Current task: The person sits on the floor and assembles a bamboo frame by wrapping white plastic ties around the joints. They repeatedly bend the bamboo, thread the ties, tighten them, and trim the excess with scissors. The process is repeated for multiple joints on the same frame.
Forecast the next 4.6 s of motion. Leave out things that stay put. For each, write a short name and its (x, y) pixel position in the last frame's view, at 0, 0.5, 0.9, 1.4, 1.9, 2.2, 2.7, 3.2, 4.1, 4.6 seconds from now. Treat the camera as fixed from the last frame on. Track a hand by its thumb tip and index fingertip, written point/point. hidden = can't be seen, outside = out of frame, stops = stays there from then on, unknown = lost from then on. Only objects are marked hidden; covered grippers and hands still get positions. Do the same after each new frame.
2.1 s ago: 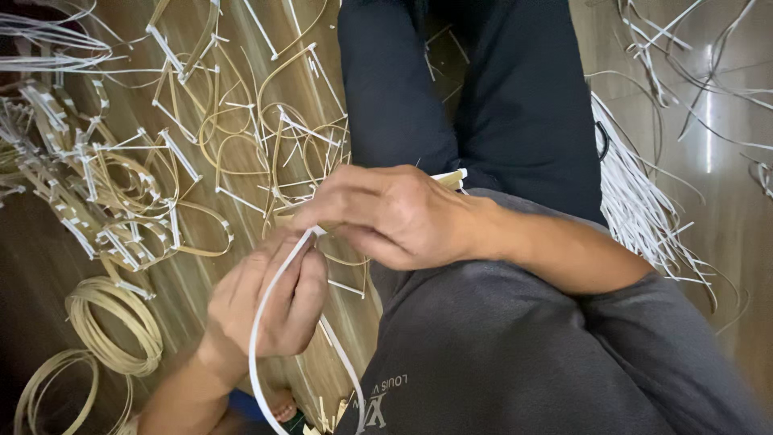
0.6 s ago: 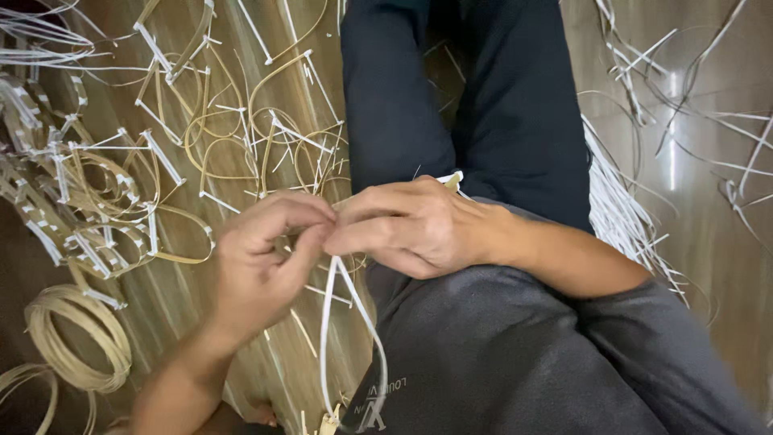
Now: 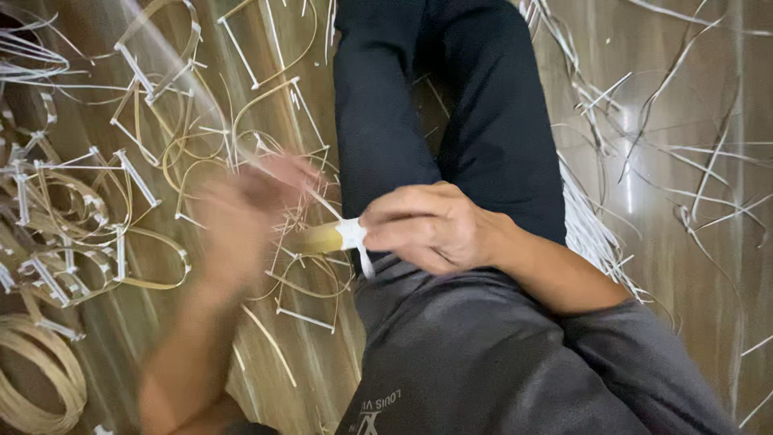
D-shaped bamboo frame with white bindings: (329, 238) (376, 218) (393, 241) (392, 232) (413, 205) (413, 196) (405, 193) (424, 139) (417, 116) (278, 114)
white plastic binding strip: (284, 175) (286, 253) (333, 335) (385, 271) (391, 244) (398, 243) (376, 308) (367, 273) (377, 193) (405, 240)
left hand: (304, 205)/(310, 199) (346, 224)/(346, 223) (378, 267)/(368, 265) (173, 203)/(179, 208) (380, 244)/(386, 215) (402, 207)/(390, 195) (401, 232)/(393, 218) (375, 203)/(368, 204) (351, 145)/(354, 125) (336, 157)/(349, 148)
right hand: (383, 244)/(371, 241) (416, 220)/(400, 228) (423, 234)/(383, 198) (441, 214)/(415, 204) (453, 188)/(426, 185) (453, 182)/(417, 174) (437, 193)/(397, 166) (388, 217)/(380, 194) (391, 223)/(395, 226) (462, 115)/(448, 76)

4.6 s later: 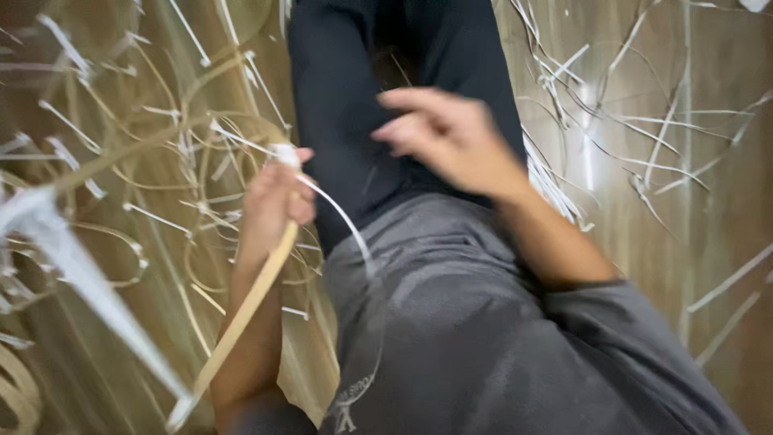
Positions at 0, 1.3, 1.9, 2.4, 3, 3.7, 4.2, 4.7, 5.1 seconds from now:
D-shaped bamboo frame with white bindings: (230, 126) (354, 272) (352, 265) (352, 263) (321, 372) (353, 372) (356, 357) (319, 308) (372, 301)
white plastic binding strip: (360, 242) (408, 361) (274, 305) (396, 303) (343, 326) (361, 254) (358, 259) (387, 282) (397, 299)
left hand: (291, 165)/(303, 156) (422, 300)/(422, 289) (302, 302)/(282, 279) (401, 262)/(405, 254) (334, 263)/(331, 254) (367, 287)/(355, 271) (380, 289)/(367, 268) (127, 352)/(92, 296) (342, 326)/(329, 297)
right hand: (399, 133)/(386, 97) (434, 273)/(406, 255) (430, 265)/(403, 251) (425, 265)/(400, 239) (388, 312)/(336, 286) (385, 338)/(381, 290) (370, 313)/(354, 279) (377, 306)/(372, 246) (384, 336)/(357, 233)

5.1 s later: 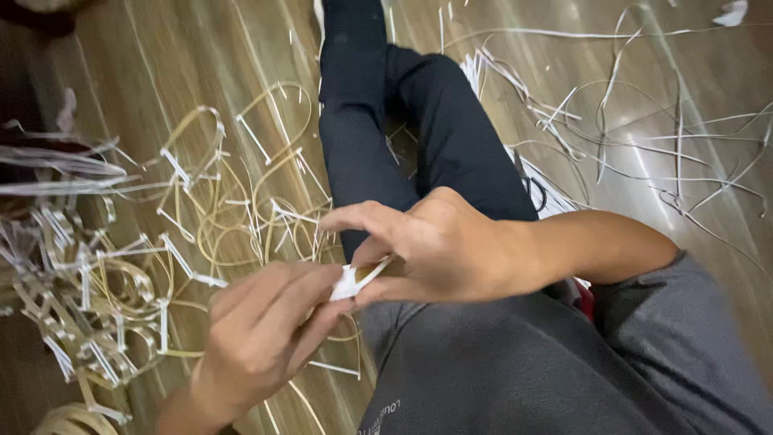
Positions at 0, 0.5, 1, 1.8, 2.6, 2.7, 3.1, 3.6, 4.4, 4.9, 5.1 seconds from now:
D-shaped bamboo frame with white bindings: (356, 278) (362, 292) (386, 292) (379, 278) (376, 218) (379, 222) (379, 218) (369, 215) (345, 240) (317, 219) (329, 221)
white plastic binding strip: (372, 273) (375, 283) (374, 281) (364, 260) (353, 237) (356, 243) (326, 233) (314, 212) (331, 244) (343, 284) (348, 284)
left hand: (341, 305)/(323, 275) (352, 306)/(334, 283) (373, 313)/(354, 290) (351, 294)/(341, 269) (303, 245)/(318, 239) (307, 246)/(321, 241) (307, 236)/(322, 233) (311, 212)/(316, 204) (306, 206)/(313, 202) (340, 223)/(326, 210) (357, 223)/(331, 208)
right hand: (368, 304)/(335, 226) (390, 281)/(355, 244) (386, 269)/(338, 228) (373, 254)/(340, 217) (346, 227)/(336, 193) (341, 232)/(334, 200) (332, 235)/(327, 204) (313, 217)/(316, 166) (349, 191)/(343, 165) (365, 216)/(348, 184) (371, 223)/(347, 204)

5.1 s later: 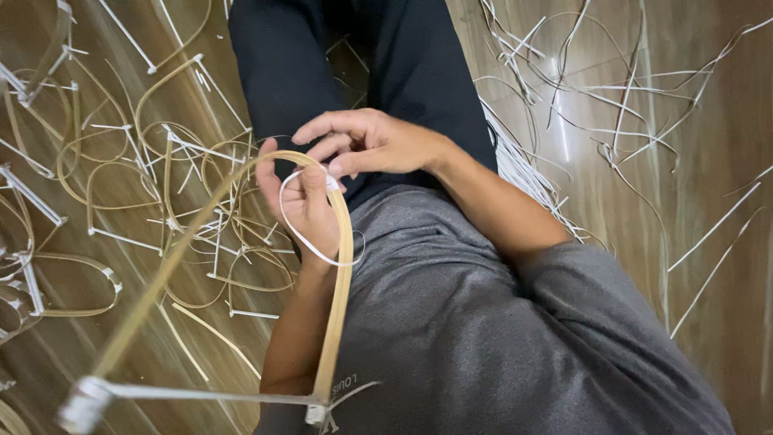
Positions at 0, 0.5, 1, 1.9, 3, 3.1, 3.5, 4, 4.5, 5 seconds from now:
D-shaped bamboo frame with white bindings: (272, 158) (298, 190) (302, 198) (300, 203) (302, 204) (302, 203) (301, 202) (303, 200) (305, 202) (307, 207)
white plastic binding strip: (300, 237) (320, 251) (188, 272) (314, 304) (346, 305) (355, 304) (368, 300) (352, 305) (359, 299) (371, 299)
left hand: (311, 164)/(273, 140) (332, 168)/(319, 153) (15, 351)/(34, 331) (333, 183)/(328, 187) (341, 183)/(343, 178) (341, 181)/(341, 177) (347, 180)/(349, 177) (342, 187)/(346, 179) (349, 184)/(353, 174) (349, 188)/(351, 174)
right hand: (333, 168)/(298, 139) (355, 166)/(324, 146) (355, 174)/(325, 154) (354, 184)/(322, 160) (357, 186)/(323, 161) stops

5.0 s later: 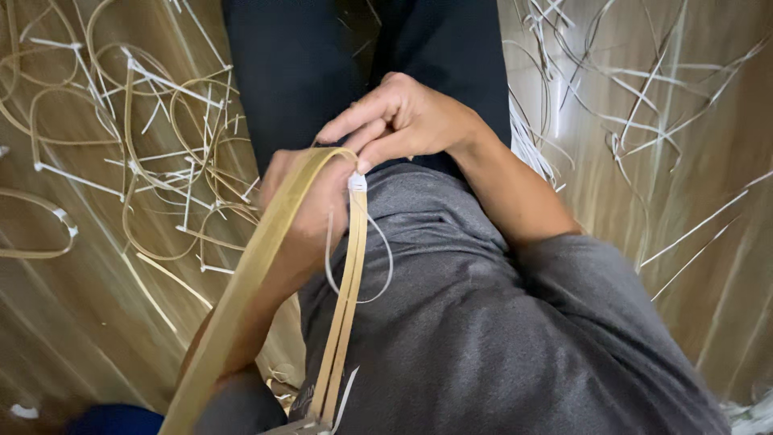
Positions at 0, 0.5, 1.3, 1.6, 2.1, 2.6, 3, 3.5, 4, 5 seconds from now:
D-shaped bamboo frame with white bindings: (296, 185) (313, 194) (313, 190) (316, 192) (303, 189) (294, 185) (290, 188) (297, 190) (294, 183) (291, 175)
white plastic binding strip: (362, 301) (394, 285) (390, 291) (386, 299) (355, 319) (313, 320) (262, 283) (285, 252) (313, 245) (329, 261)
left hand: (349, 171)/(352, 157) (355, 167)/(350, 160) (360, 158)/(351, 139) (359, 168)/(355, 150) (341, 167)/(334, 166) (332, 188)/(335, 180) (264, 246)/(259, 222) (211, 299)/(209, 298) (331, 181)/(329, 173) (359, 158)/(354, 146)
right hand: (360, 167)/(325, 134) (364, 163)/(331, 128) (371, 157)/(337, 123) (371, 160)/(336, 126) (368, 161)/(334, 127) (371, 166)/(334, 133) (374, 165)/(337, 132) (377, 155)/(346, 129) stops

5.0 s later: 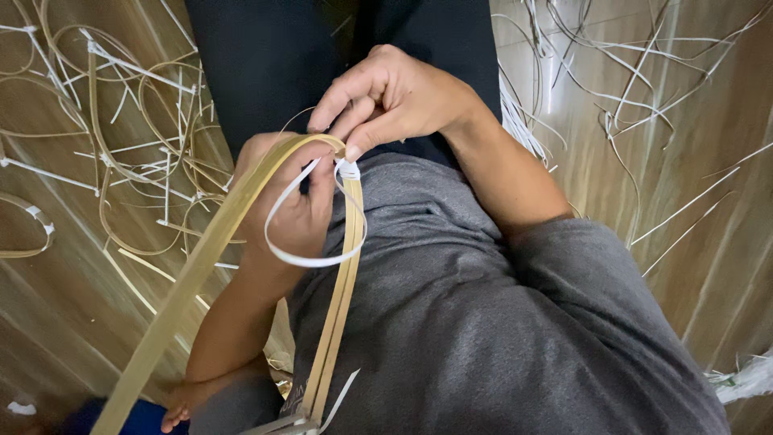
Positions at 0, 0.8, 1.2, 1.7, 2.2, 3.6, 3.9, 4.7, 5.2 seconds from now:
D-shaped bamboo frame with white bindings: (260, 173) (252, 178) (249, 179) (249, 187) (249, 170) (242, 172) stops
white plastic binding strip: (302, 261) (299, 282) (284, 256) (318, 297) (237, 228) (277, 220) (303, 242) (271, 220) (327, 246)
left hand: (330, 152)/(322, 142) (333, 167)/(333, 156) (334, 159)/(330, 150) (345, 172)/(335, 168) (307, 178)/(306, 168) (329, 134)/(325, 129) (337, 136)/(327, 133) (322, 143)/(324, 133) (332, 134)/(330, 129)
right hand: (351, 154)/(316, 128) (350, 155)/(315, 129) (349, 156)/(315, 129) (351, 157)/(316, 128) (339, 146)/(310, 123) (345, 131)/(317, 112) stops

